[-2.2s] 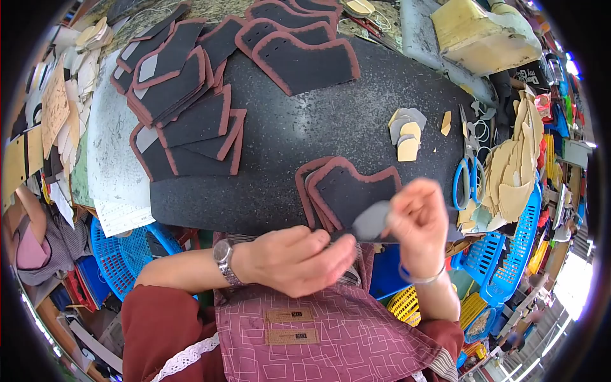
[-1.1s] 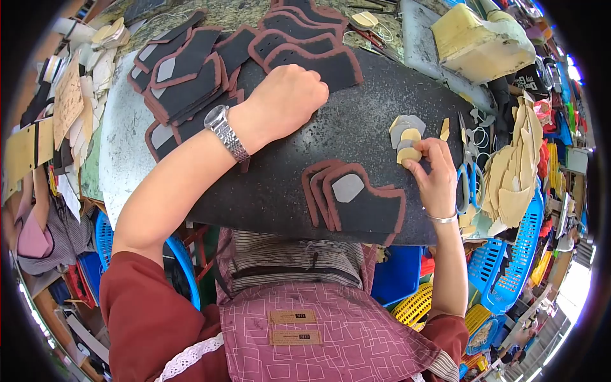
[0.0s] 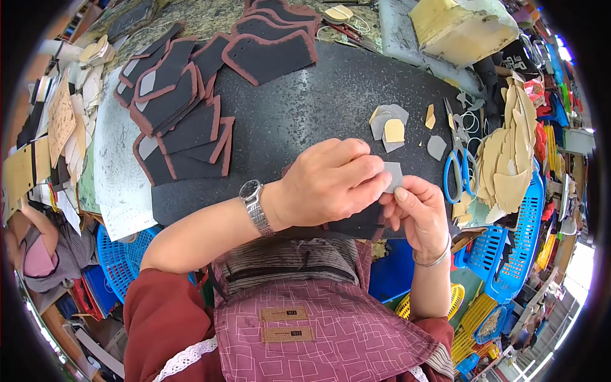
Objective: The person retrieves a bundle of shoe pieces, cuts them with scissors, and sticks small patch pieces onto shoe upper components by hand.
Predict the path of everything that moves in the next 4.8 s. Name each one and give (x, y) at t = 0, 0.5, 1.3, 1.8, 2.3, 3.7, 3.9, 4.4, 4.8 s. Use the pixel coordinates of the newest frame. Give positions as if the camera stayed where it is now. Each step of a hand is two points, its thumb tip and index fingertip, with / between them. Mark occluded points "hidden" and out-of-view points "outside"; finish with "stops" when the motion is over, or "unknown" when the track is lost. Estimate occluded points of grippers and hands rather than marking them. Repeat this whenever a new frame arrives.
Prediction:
black shoe upper with maroon trim: (358, 223) (358, 223) (358, 223) (321, 235) (172, 83) (185, 85) stops
black shoe upper with maroon trim: hidden hidden hidden hidden hidden (271, 37) (271, 37) (271, 37) (288, 34)
black shoe upper with maroon trim: (297, 181) (297, 181) (297, 181) (282, 192) hidden hidden hidden hidden hidden
black shoe upper with maroon trim: (290, 182) (290, 182) (290, 182) (283, 192) hidden hidden hidden hidden hidden
small gray patch: (391, 177) (351, 276) (331, 174) (314, 198) hidden (163, 80) stops
small gray patch: (436, 147) (436, 147) (436, 147) (436, 147) (435, 149) (327, 263) (371, 219) (305, 176) (309, 178)
left hand: (365, 190)/(384, 179) (340, 284)/(347, 268) (316, 227)/(319, 210) (315, 241)/(335, 225) (169, 104)/(164, 66) (317, 255)/(333, 228) (316, 255)/(327, 224) (304, 242)/(303, 216) (272, 61)/(278, 46)
right hand: (396, 191)/(384, 191) (347, 286)/(360, 286) (347, 173)/(361, 158) (344, 208)/(340, 200) (440, 141)/(443, 139) (361, 266)/(364, 256) (354, 227)/(355, 218) (309, 180)/(332, 177) (371, 286)/(377, 264)

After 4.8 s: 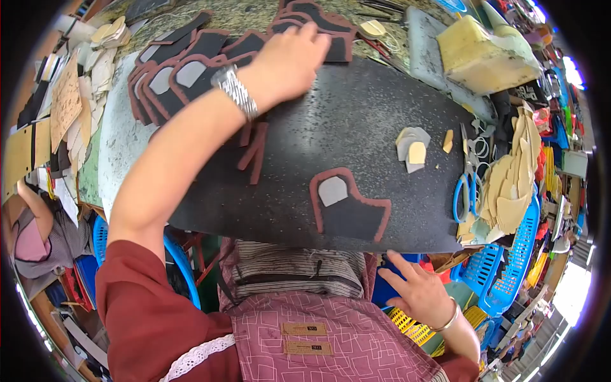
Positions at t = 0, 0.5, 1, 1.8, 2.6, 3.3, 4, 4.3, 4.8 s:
black shoe upper with maroon trim: (329, 45) (351, 200) (331, 184) stops
black shoe upper with maroon trim: hidden (315, 36) (315, 36) (315, 36) (315, 36) (333, 30) (362, 205) stops
small gray patch: (416, 153) (420, 151) (424, 183) (368, 285) (336, 181) (333, 181) hidden hidden hidden
small gray patch: hidden hidden hidden (406, 166) (406, 166) (407, 167) (399, 224) (375, 255) (375, 255)
yellow backing paper: hidden hidden hidden (373, 290) (368, 143) hidden hidden hidden hidden
left hand: (309, 69)/(316, 55) (347, 239)/(361, 215) (405, 180)/(418, 173) (357, 295)/(365, 279) (320, 234)/(325, 216) (314, 38)/(326, 27) (391, 231)/(404, 216) (364, 259)/(372, 248) (366, 262)/(372, 238)
right hand: (384, 297)/(392, 278) (423, 162)/(434, 153) (428, 181)/(420, 182) (363, 293)/(373, 294) (349, 181)/(367, 151) (411, 176)/(427, 168) (403, 232)/(421, 195) (379, 258)/(395, 253) (380, 248)/(387, 240)

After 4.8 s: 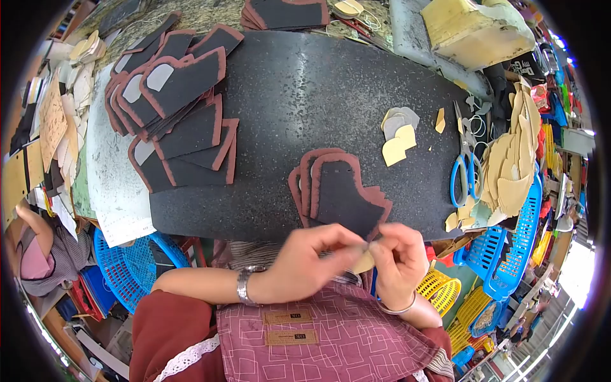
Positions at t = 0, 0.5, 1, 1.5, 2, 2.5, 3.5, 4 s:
black shoe upper with maroon trim: (288, 12) (288, 12) (288, 12) (303, 13) (364, 155) (333, 196) stops
small gray patch: (363, 250) (412, 230) (335, 175) (336, 177) hidden hidden hidden hidden
small gray patch: (393, 152) (393, 152) (393, 152) (393, 152) (402, 139) (373, 222) (321, 257) (317, 179)
yellow backing paper: (363, 263) (439, 194) (363, 153) hidden hidden hidden hidden hidden
left hand: (352, 258)/(358, 232) (343, 277)/(358, 229) (329, 244)/(335, 216) (287, 18)/(291, 7) (327, 177)/(346, 151) (348, 241)/(369, 235) (301, 273)/(306, 267) (311, 242)/(313, 220)
right hand: (368, 243)/(374, 233) (397, 240)/(408, 231) (352, 179)/(363, 164) (419, 210)/(431, 200) (400, 158)/(413, 157) (380, 237)/(371, 232) (349, 274)/(353, 251) (329, 176)/(340, 142)

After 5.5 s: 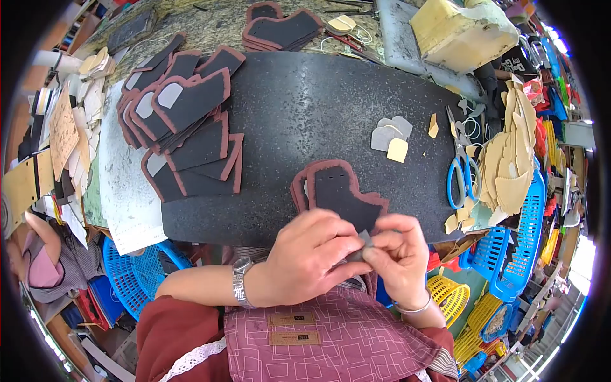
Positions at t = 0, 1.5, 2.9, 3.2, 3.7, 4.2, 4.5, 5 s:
black shoe upper with maroon trim: (344, 198) (351, 203) hidden (182, 85) stops
black shoe upper with maroon trim: (284, 30) (284, 30) (297, 12) (318, 180) (322, 224) stops
black shoe upper with maroon trim: hidden hidden (298, 32) (317, 149) (317, 161) stops
small gray patch: (361, 244) (330, 173) hidden (158, 95) stops
small gray patch: hidden hidden (383, 165) (386, 171) (350, 249) (321, 269) (348, 224) (302, 214)
left hand: (360, 268)/(357, 242) (327, 243)/(343, 207) (292, 19)/(284, 18) (308, 201)/(318, 185) (349, 284)/(346, 257) (308, 287)/(310, 282) (298, 264)/(304, 258) (299, 261)/(303, 245)
right hand: (365, 252)/(379, 220) (383, 161)/(394, 153) (386, 181)/(398, 160) (391, 176)/(401, 159) (357, 261)/(380, 231) (362, 280)/(367, 269) (348, 235)/(369, 196) (322, 212)/(328, 189)

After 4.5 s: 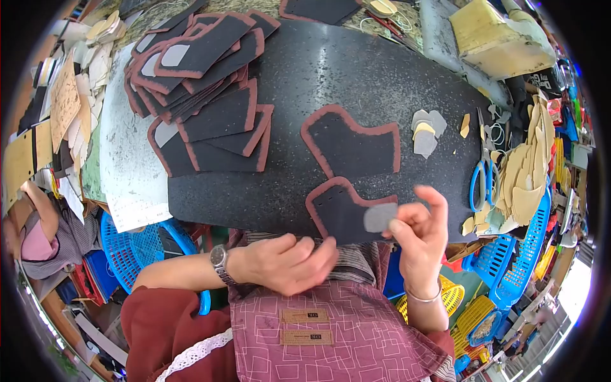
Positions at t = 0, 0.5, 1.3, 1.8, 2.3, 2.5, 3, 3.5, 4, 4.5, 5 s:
black shoe upper with maroon trim: (349, 145) (349, 145) (356, 210) (351, 211) stops
black shoe upper with maroon trim: (322, 8) (322, 8) (322, 8) (322, 8) (322, 8) (322, 8) (322, 8) (322, 8) (337, 3) (398, 159) (345, 203)
small gray patch: (380, 218) (330, 202) hidden hidden hidden hidden hidden hidden hidden hidden hidden
small gray patch: (425, 144) (425, 144) (418, 142) (424, 165) (430, 197) (389, 255) (383, 220) (332, 198) (336, 203) (336, 203) hidden
small gray patch: hidden hidden hidden hidden (416, 143) (416, 143) (416, 143) (416, 143) (416, 143) (422, 132) (377, 244)
yellow backing paper: hidden hidden hidden hidden hidden (389, 262) (434, 174) (348, 170) hidden hidden hidden
left hand: (321, 256)/(329, 250) (321, 252)/(327, 236) (331, 233)/(340, 217) (424, 165)/(429, 160) (416, 226)/(425, 198) (375, 264)/(383, 244) (338, 277)/(348, 247) (330, 253)/(329, 233) (326, 21)/(319, 5) (359, 150)/(380, 131) (360, 256)/(382, 248)
right hand: (379, 229)/(404, 190) (352, 202)/(363, 177) (425, 164)/(428, 149) (451, 158)/(442, 159) (424, 207)/(421, 212) (387, 261)/(395, 265) (384, 230)/(416, 179) (347, 201)/(357, 172) (437, 236)/(444, 219) (420, 154)/(431, 154) (384, 259)/(383, 255)

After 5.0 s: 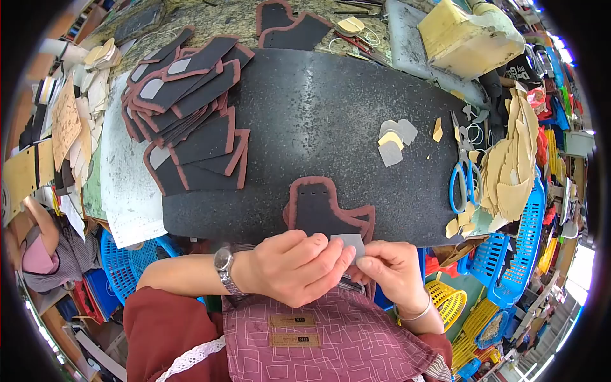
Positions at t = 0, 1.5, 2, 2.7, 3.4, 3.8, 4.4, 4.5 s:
black shoe upper with maroon trim: (297, 33) (297, 33) (320, 29) (330, 217) stops
small gray patch: (347, 248) (312, 199) (315, 199) hidden hidden hidden hidden hidden
small gray patch: (390, 154) (390, 154) (391, 163) (354, 276) (351, 268) (337, 301) (318, 203) (316, 199)
left hand: (330, 259)/(348, 249) (305, 245)/(305, 232) (311, 40)/(304, 33) (358, 289)/(366, 263) (343, 290)/(354, 266) (332, 301)/(333, 291) (306, 251)/(307, 233) (308, 251)/(309, 233)
right hand: (355, 261)/(355, 258) (329, 197)/(341, 190) (390, 172)/(396, 168) (360, 274)/(386, 257) (356, 273)/(353, 272) (356, 283)/(366, 279) (333, 205)/(348, 174) (328, 202)/(343, 173)

